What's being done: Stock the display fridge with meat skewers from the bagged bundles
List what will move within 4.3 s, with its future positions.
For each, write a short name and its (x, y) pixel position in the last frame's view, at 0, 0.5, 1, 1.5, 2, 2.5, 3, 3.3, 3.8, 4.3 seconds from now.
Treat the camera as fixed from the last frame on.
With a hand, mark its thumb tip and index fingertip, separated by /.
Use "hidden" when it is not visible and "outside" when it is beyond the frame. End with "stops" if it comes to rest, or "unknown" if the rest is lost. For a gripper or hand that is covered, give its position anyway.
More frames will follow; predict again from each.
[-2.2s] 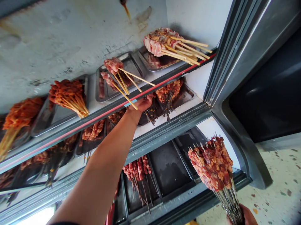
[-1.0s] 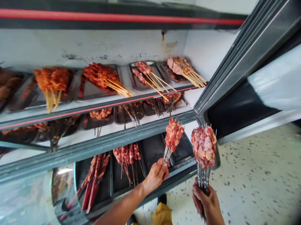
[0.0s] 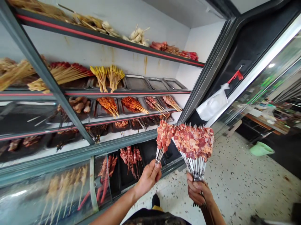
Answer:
large bunch of red meat skewers: (194, 148) (196, 145) (195, 143) (195, 142) (194, 142) (195, 139) (191, 139) (188, 139) (185, 139) (191, 140)
small bunch of red meat skewers: (163, 139) (163, 137) (162, 134) (163, 133) (162, 132) (159, 131) (169, 136) stops
left hand: (160, 163)/(161, 169) (159, 161)/(159, 167) (158, 160)/(158, 166) (159, 158)/(159, 164) (157, 158)/(157, 164) (154, 157)/(156, 162) (165, 161)/(164, 166) (166, 161)/(165, 166) (167, 163)/(165, 168) (164, 163)/(163, 168)
right hand: (194, 182)/(192, 181) (194, 182)/(191, 181) (193, 179)/(190, 179) (193, 178)/(190, 177) (191, 177)/(188, 177) (183, 166)/(186, 169) (187, 162)/(190, 161) (188, 164)/(191, 159) (187, 167)/(190, 161) (189, 166)/(192, 164)

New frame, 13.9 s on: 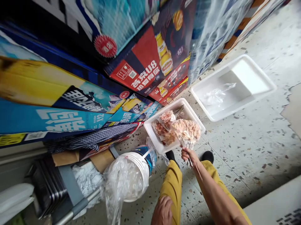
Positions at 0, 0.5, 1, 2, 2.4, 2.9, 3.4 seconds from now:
bagged bundle of pale meat skewers: (186, 133) outside hidden hidden hidden hidden hidden
right hand: (182, 148)/(182, 146) outside unknown

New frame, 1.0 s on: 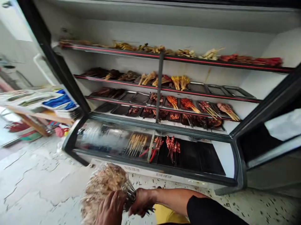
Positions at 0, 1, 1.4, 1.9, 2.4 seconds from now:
bagged bundle of pale meat skewers: (106, 191) (191, 169) (193, 167) (196, 163) (199, 157)
right hand: (125, 223)/(133, 209) (211, 192)/(211, 190) (209, 188)/(212, 189) (211, 182)/(215, 188) unknown

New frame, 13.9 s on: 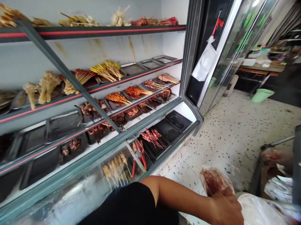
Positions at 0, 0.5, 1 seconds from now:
bagged bundle of red meat skewers: (217, 184) (211, 154) (204, 139)
left hand: (232, 214)/(228, 212) (224, 170)/(222, 168) (216, 162)/(218, 155)

